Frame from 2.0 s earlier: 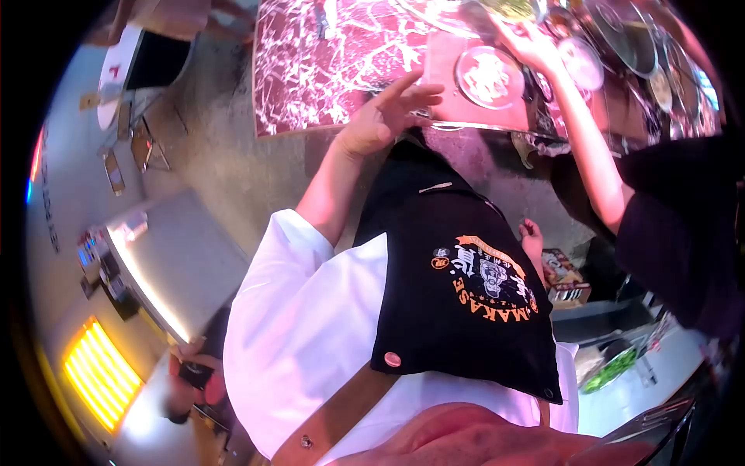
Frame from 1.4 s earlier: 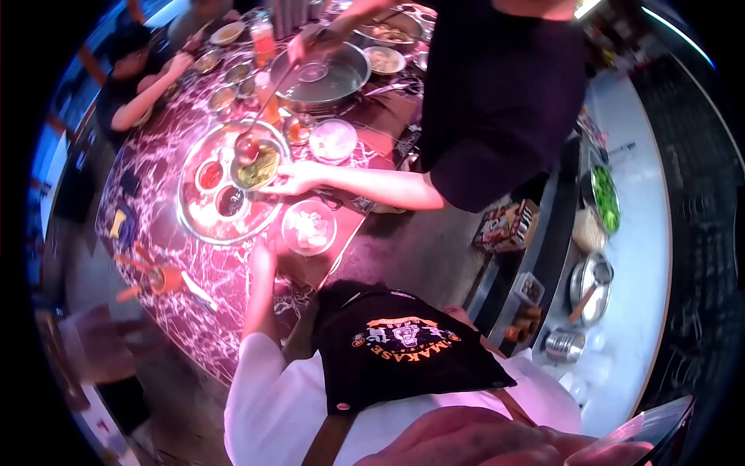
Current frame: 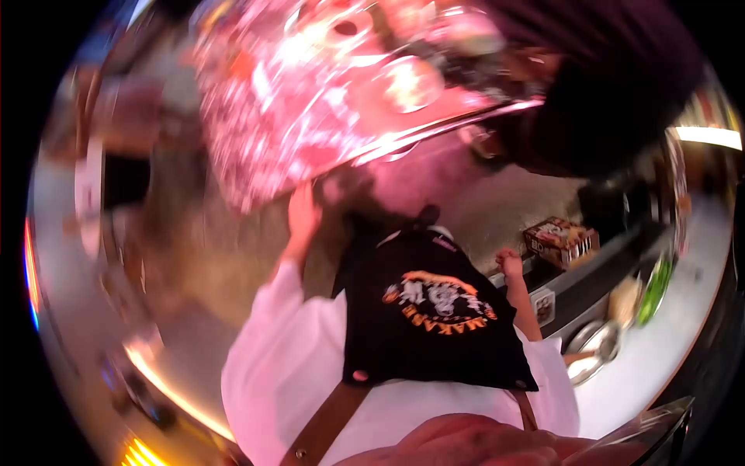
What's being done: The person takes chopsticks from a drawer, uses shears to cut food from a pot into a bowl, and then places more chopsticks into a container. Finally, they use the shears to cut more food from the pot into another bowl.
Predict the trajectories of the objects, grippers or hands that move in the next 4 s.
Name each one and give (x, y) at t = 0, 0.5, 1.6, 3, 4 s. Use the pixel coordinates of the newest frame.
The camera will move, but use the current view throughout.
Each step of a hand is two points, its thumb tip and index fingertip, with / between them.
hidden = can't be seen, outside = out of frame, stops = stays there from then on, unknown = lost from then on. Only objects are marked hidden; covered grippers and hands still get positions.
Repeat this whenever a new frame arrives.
utensil drawer: hidden (284, 200) (306, 205) stops
left hand: (317, 203)/(311, 182) (301, 213)/(292, 198) (306, 197)/(304, 200) (283, 244)/(288, 247) (293, 243)/(296, 246)
right hand: (494, 255)/(494, 256) (435, 251)/(438, 244) (422, 253)/(427, 246) (319, 200)/(328, 192) (314, 213)/(313, 214)

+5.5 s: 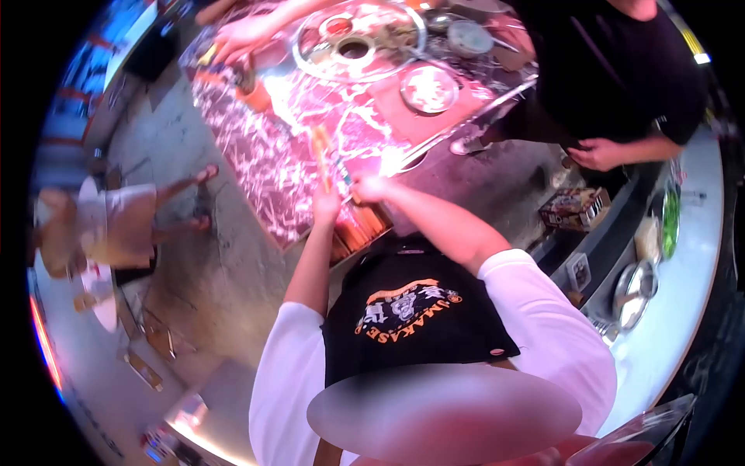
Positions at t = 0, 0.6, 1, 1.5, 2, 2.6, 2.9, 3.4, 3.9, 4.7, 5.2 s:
bunch of chopsticks in orange sleeves: (329, 163) (342, 160) (343, 153) (371, 186) (334, 211) (370, 140) (349, 82) (328, 104) stops
orange cup: hidden (558, 307) (558, 307) (555, 303) (449, 164) (344, 132) stops
left hand: (334, 184)/(334, 181) (344, 173)/(349, 181) (346, 172)/(348, 184) (381, 205)/(383, 218) (382, 205)/(394, 214) (384, 174)/(373, 164) (350, 200)/(337, 204) (328, 233)/(336, 221) (322, 227)/(335, 212) (401, 115)/(400, 116) (402, 114)/(393, 116)
right hand: (351, 187)/(353, 183) (504, 271)/(503, 270) (522, 317)/(521, 315) (544, 295)/(543, 298) (468, 190)/(463, 185) (371, 154)/(361, 154) (339, 84)/(338, 87) (429, 75)/(427, 64) (453, 79)/(451, 68) (458, 74)/(462, 79) (458, 82)/(454, 84)

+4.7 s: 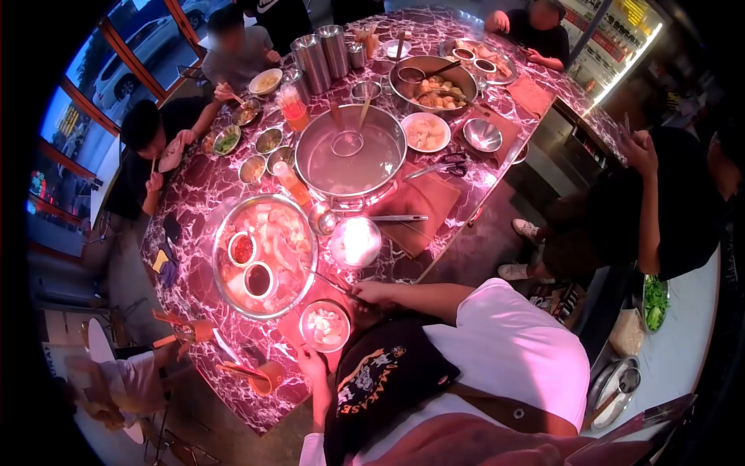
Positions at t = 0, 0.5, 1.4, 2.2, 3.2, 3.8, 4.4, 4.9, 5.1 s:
black-handled kitchen shears: (342, 287) (350, 289) (333, 291) (300, 253) (269, 236) (310, 258) (349, 307) (391, 261) (442, 233)
thin skewer: hidden hidden hidden (290, 338) (292, 338) (291, 331) (289, 324) (303, 323) hidden
left hand: (310, 346)/(310, 346) (310, 347)/(305, 347) (314, 346)/(311, 344) (310, 351)/(306, 347) (311, 349)/(308, 347) (309, 347)/(310, 350) (307, 340)/(311, 340) (310, 337)/(313, 334) (295, 326)/(295, 317)
right hand: (348, 301)/(353, 305) (355, 299)/(351, 303) (350, 304)/(349, 293) (309, 257)/(305, 245) (277, 245)/(279, 237) (324, 277)/(315, 262) (367, 332)/(359, 314) (408, 285)/(398, 263) (444, 240)/(441, 223)

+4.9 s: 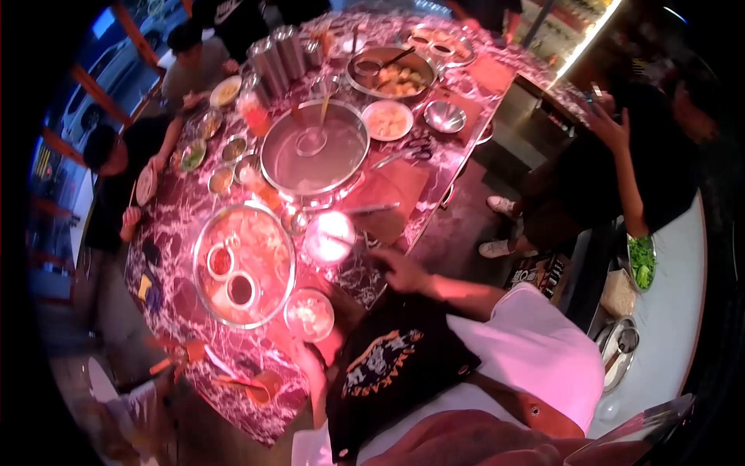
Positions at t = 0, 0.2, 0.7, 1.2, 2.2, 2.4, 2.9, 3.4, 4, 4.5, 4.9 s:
black-handled kitchen shears: (367, 250) (413, 217) (418, 197) (416, 199) (282, 293) (274, 304) (279, 315) (340, 291) (336, 289) (317, 284) (285, 267)
thin skewer: (290, 326) hidden hidden hidden (284, 337) (290, 346) (269, 346) hidden hidden hidden (266, 308)
left hand: (299, 340)/(302, 336) (282, 330)/(280, 321) (281, 341)/(293, 340) (282, 336)/(286, 335) (289, 352)/(290, 347) (297, 362)/(297, 358) (275, 357)/(273, 351) (282, 342)/(284, 338) (284, 338)/(285, 335) (267, 313)/(269, 309) (269, 319)/(269, 314)
right hand: (387, 272)/(373, 252) (418, 223)/(412, 207) (412, 192)/(417, 175) (412, 194)/(416, 175) (302, 293)/(286, 280) (288, 305)/(283, 292) (290, 316)/(285, 306) (355, 300)/(346, 285) (353, 299)/(339, 289) (337, 292)/(321, 278) (297, 270)/(287, 252)

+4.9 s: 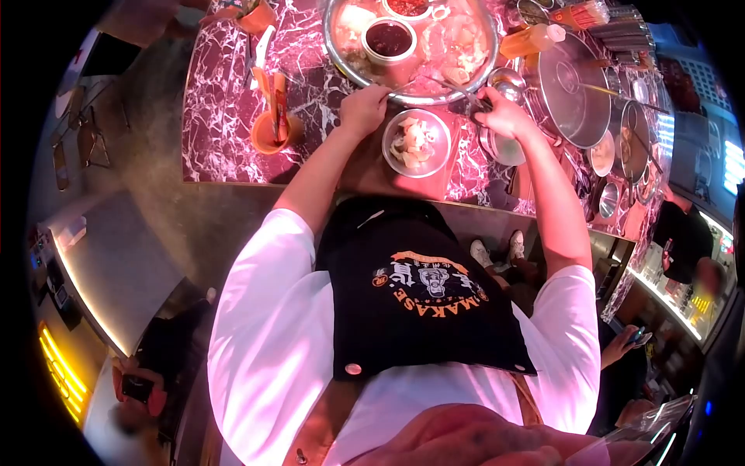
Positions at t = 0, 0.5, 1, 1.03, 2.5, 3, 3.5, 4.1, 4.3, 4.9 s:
black-handled kitchen shears: (468, 98) (449, 96) (448, 100) (448, 100) (478, 138) (442, 178) (455, 199) (435, 204) (440, 207) (451, 214)
thin skewer: (398, 86) (391, 89) (409, 92) (409, 92) (415, 90) (398, 169) (392, 167) (392, 164) (392, 155) (390, 149)
left hand: (386, 96)/(389, 93) (375, 95)/(376, 94) (396, 100)/(400, 100) (396, 100)/(400, 100) (392, 105)/(396, 101) (383, 190)/(386, 183) (376, 198)/(379, 187) (363, 182)/(369, 178) (362, 170)/(368, 166) (365, 161)/(369, 155)
right hand: (476, 117)/(483, 94) (467, 123)/(469, 95) (451, 125)/(464, 98) (452, 125)/(463, 99) (483, 168)/(492, 142) (450, 213)/(457, 185) (465, 229)/(471, 200) (433, 234)/(452, 208) (434, 245)/(455, 217) (458, 255)/(465, 227)

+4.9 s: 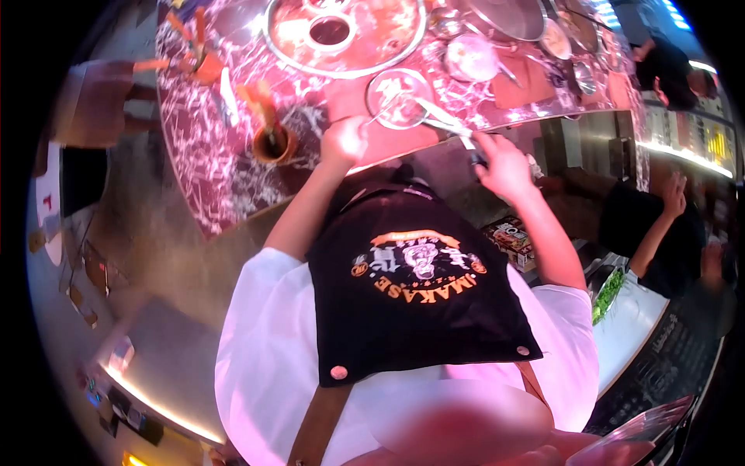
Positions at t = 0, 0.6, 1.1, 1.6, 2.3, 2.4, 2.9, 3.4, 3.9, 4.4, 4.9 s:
black-handled kitchen shears: (460, 132) (462, 118) (466, 115) (456, 120) (459, 121) (461, 120) (471, 129) (476, 126) (466, 127) (473, 125) (499, 209)
thin skewer: (380, 114) (365, 106) (354, 101) (354, 101) (354, 101) (354, 101) hidden hidden hidden hidden hidden
chopsticks in green-tipped sleeve: hidden hidden hidden hidden hidden hidden hidden hidden (270, 254) (247, 152) hidden
left hand: (364, 125)/(365, 119) (356, 112)/(349, 101) (298, 194)/(303, 191) (269, 185)/(275, 180) (257, 240)/(260, 239) (276, 215)/(278, 216) (307, 198)/(301, 211) (297, 212)/(292, 210) (259, 279)/(264, 284) (233, 154)/(224, 151) (364, 97)/(359, 84)
right hand: (485, 164)/(477, 137) (474, 148)/(475, 122) (473, 142)/(474, 117) (467, 146)/(468, 124) (459, 125)/(455, 101) (461, 124)/(459, 101) (477, 148)/(475, 125) (480, 158)/(485, 134) (475, 148)/(472, 125) (473, 147)/(476, 121) (490, 230)/(509, 212)

